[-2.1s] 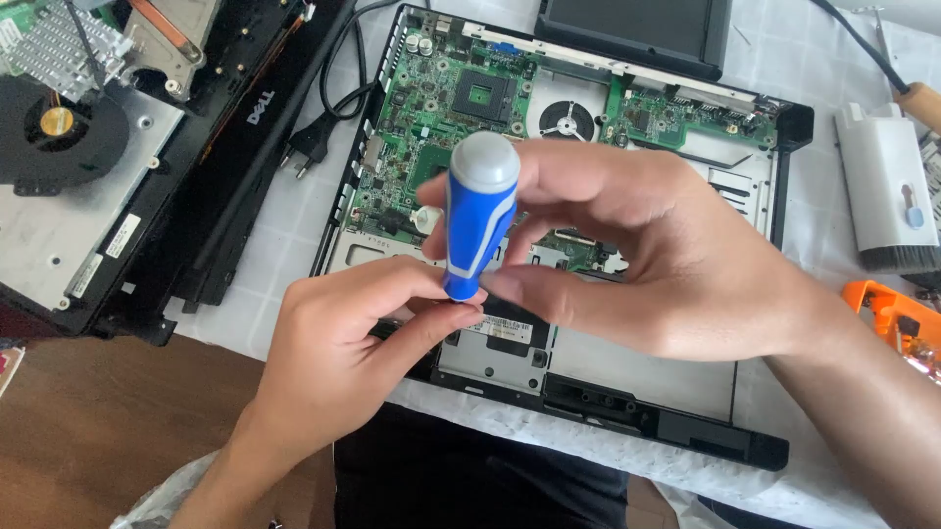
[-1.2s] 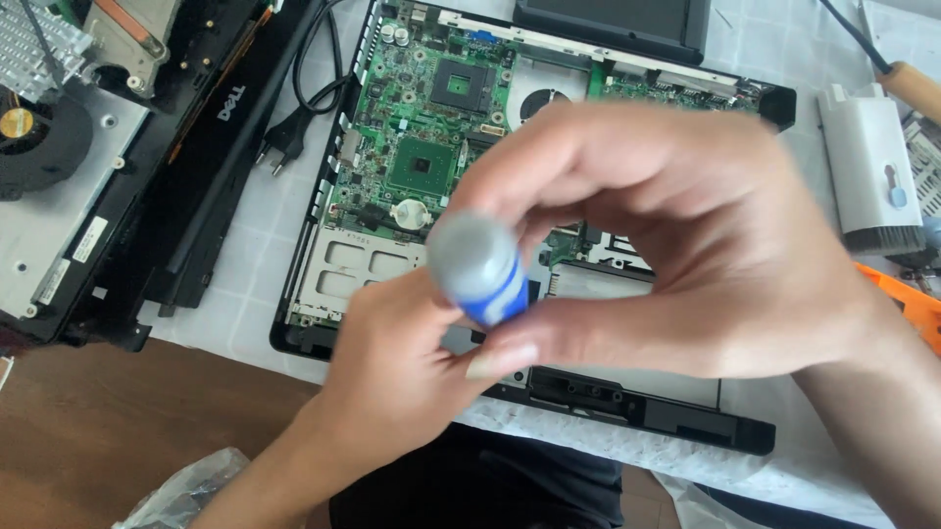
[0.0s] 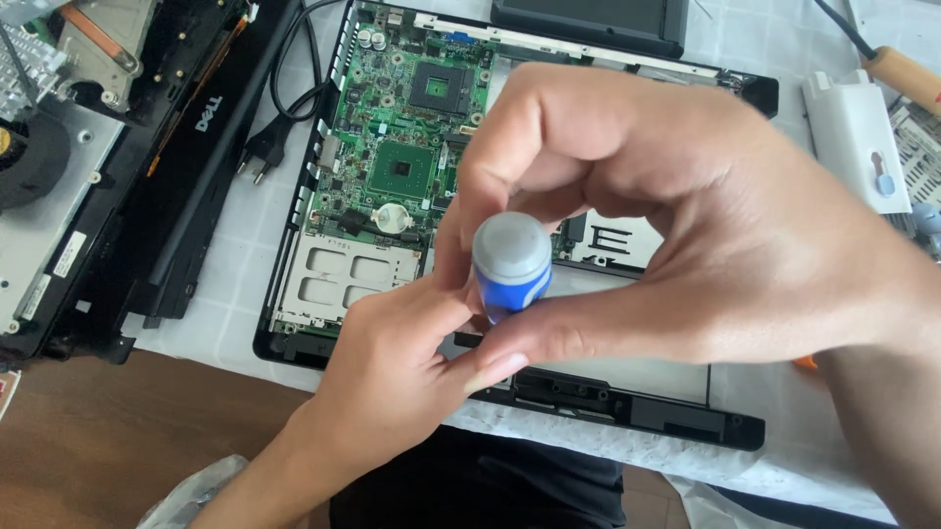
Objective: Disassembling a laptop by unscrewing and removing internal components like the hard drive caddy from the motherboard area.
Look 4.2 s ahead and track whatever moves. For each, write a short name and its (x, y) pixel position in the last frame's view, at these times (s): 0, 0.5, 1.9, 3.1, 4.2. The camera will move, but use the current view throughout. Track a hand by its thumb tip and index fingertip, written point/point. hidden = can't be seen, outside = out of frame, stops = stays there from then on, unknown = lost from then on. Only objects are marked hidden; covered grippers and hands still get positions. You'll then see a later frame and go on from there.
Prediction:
blue and grey screwdriver: (510, 269) (511, 257) (692, 168) (653, 181) (703, 92)
left hand: (518, 342)/(489, 332) (525, 340)/(465, 334) (485, 406)/(517, 222) (478, 377)/(503, 244) (478, 362)/(492, 220)
right hand: (521, 342)/(465, 232) (511, 343)/(452, 241) (724, 35)/(639, 59) (668, 66)/(610, 100) (709, 87)/(710, 70)

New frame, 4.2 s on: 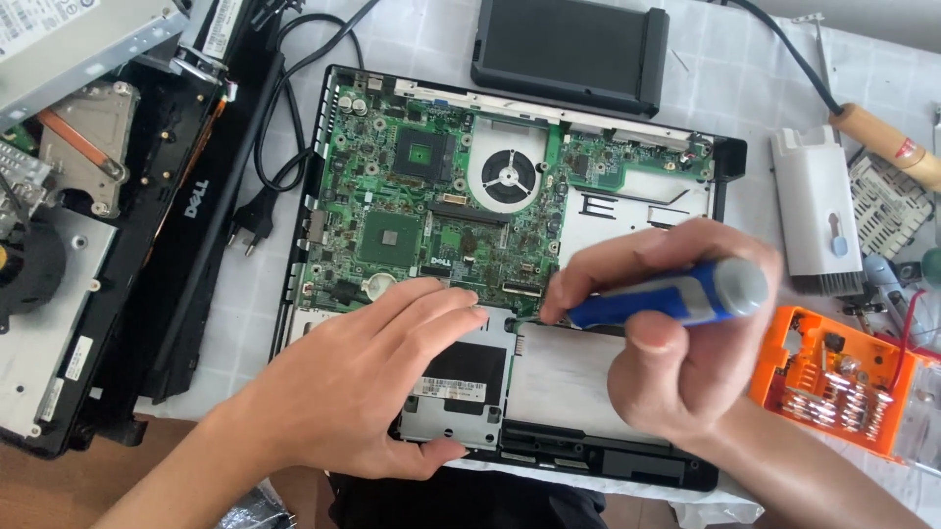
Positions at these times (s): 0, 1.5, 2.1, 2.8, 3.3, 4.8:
blue and grey screwdriver: (654, 300) (562, 276) (682, 222) (668, 281) (677, 256) (808, 229)
metal hard drive caddy with black patch: (459, 376) (459, 376) (459, 375) (482, 296) (540, 238) (648, 207)
left hand: (468, 445)/(478, 316) (465, 448)/(477, 317) (457, 451)/(469, 315) (502, 381)/(491, 200) (559, 308)/(573, 127) (638, 149)/(636, 99)
right hand: (655, 319)/(664, 262) (536, 332)/(571, 167) (739, 210)/(788, 73) (595, 185)/(561, 209) (604, 194)/(595, 186) (726, 167)/(708, 155)

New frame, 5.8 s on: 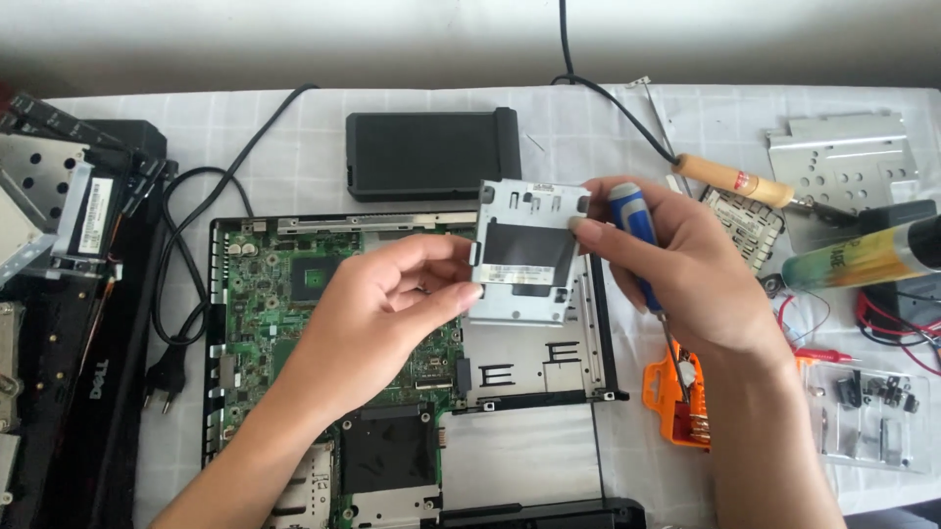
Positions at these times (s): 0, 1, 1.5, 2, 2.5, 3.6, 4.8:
blue and grey screwdriver: (647, 279) (629, 260) (628, 256) (565, 276) (509, 316) (597, 325) (608, 325)
metal hard drive caddy with black patch: (526, 254) (523, 232) (399, 168) (392, 230) (379, 239) (350, 316) (325, 299)
left hand: (476, 295)/(488, 255) (471, 296)/(475, 256) (387, 236)/(384, 201) (336, 200)/(369, 213) (323, 195)/(351, 222) (314, 180)/(332, 226) (279, 167)/(299, 208)
right hand: (580, 228)/(578, 209) (567, 258)/(564, 231) (555, 255)/(557, 208) (510, 294)/(504, 272) (478, 321)/(468, 305) (601, 325)/(574, 304) (583, 328)/(573, 307)

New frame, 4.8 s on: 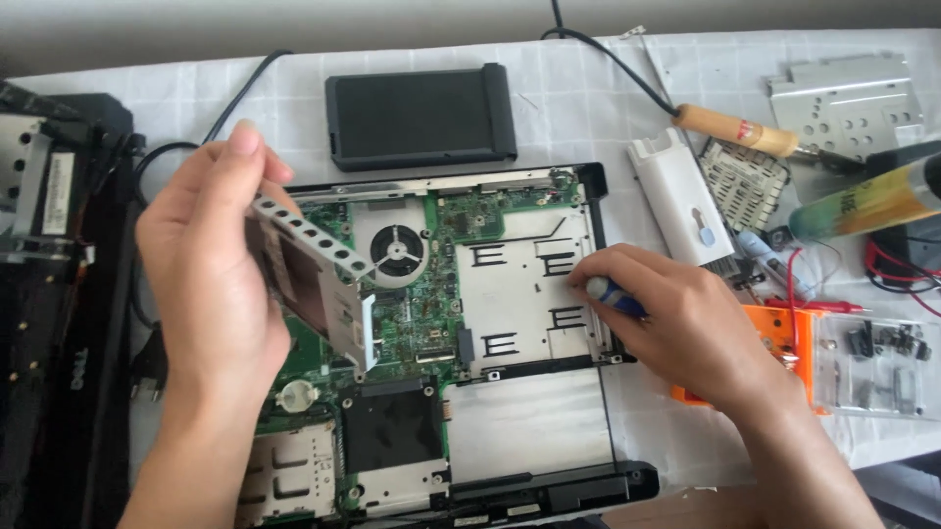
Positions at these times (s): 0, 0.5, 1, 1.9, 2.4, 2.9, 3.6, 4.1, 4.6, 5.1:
blue and grey screwdriver: (615, 297) (601, 295) (589, 291) (594, 298) (580, 302) (578, 303) (771, 352) (796, 350) (782, 339) (798, 336)
metal hard drive caddy with black patch: (312, 284) (321, 284) (314, 287) (339, 377) (342, 375) (414, 409) (457, 401) (471, 413) (631, 468) (593, 430)
left hand: (250, 139)/(276, 185) (246, 138)/(284, 195) (250, 142)/(280, 203) (399, 272)/(410, 277) (398, 265)/(396, 276) (487, 312)/(489, 328) (488, 296)/(493, 333) (547, 340)/(524, 336) (703, 378)/(691, 374) (706, 307)/(682, 312)
right hand: (588, 302)/(578, 280) (569, 298)/(558, 283) (547, 293)/(550, 287) (556, 297)/(548, 284) (575, 305)/(538, 283) (575, 312)/(546, 293) (726, 351)/(713, 350) (745, 344)/(735, 337) (741, 342)/(732, 329) (746, 333)/(739, 328)

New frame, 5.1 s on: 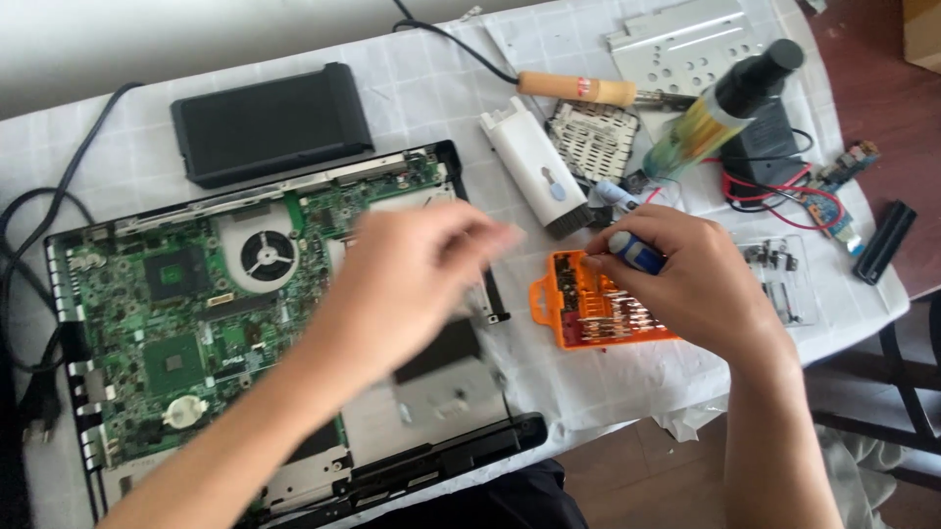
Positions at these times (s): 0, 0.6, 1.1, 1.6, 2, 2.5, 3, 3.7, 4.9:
blue and grey screwdriver: (637, 253) (447, 267) (380, 286) (418, 277) (377, 270) (277, 291) (283, 305) (319, 365) outside
metal hard drive caddy with black patch: (441, 367) (214, 302) (241, 308) outside outside outside outside hidden hidden
left hand: (510, 234)/(511, 247) (121, 233)/(143, 226) (163, 320)/(190, 272) outside outside (165, 438)/(177, 385) (75, 467)/(116, 425) (336, 432)/(324, 440) outside
right hand: (594, 260)/(591, 257) (391, 285)/(394, 271) (301, 273)/(313, 277) (384, 167)/(351, 238) (377, 160)/(351, 229) (238, 341)/(245, 303) (250, 314)/(266, 289) (270, 446)/(262, 377) outside/(415, 528)

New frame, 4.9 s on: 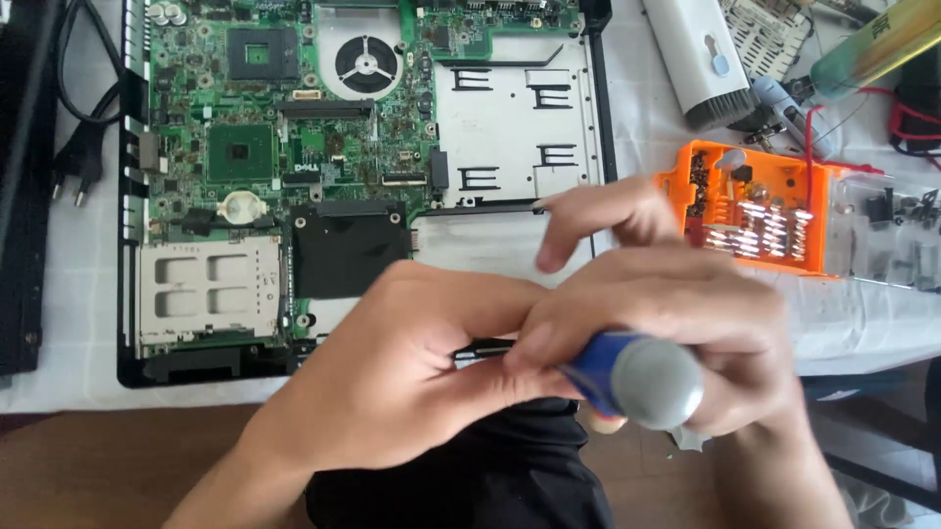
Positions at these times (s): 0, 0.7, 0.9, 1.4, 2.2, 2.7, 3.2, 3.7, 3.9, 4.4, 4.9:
blue and grey screwdriver: (617, 375) (608, 309) (626, 355) (622, 297) (625, 276) (649, 331) (610, 286) (586, 279) (619, 302) (649, 300) (630, 312)
left hand: (575, 383)/(575, 369) (584, 376)/(555, 302) (592, 399)/(596, 331) (590, 368)/(605, 343) (561, 351)/(587, 268) (551, 359)/(521, 346) (551, 351)/(506, 360) (549, 354)/(516, 352) (558, 362)/(534, 343) (558, 373)/(573, 337) (563, 365)/(562, 343)
right hand: (623, 400)/(542, 361) (615, 434)/(551, 243) (556, 402)/(578, 262) (593, 358)/(650, 217) (543, 355)/(520, 271) (555, 360)/(536, 342) (527, 386)/(506, 322) (526, 382)/(525, 337) (553, 350)/(532, 341) (557, 351)/(535, 338) (555, 355)/(526, 279)

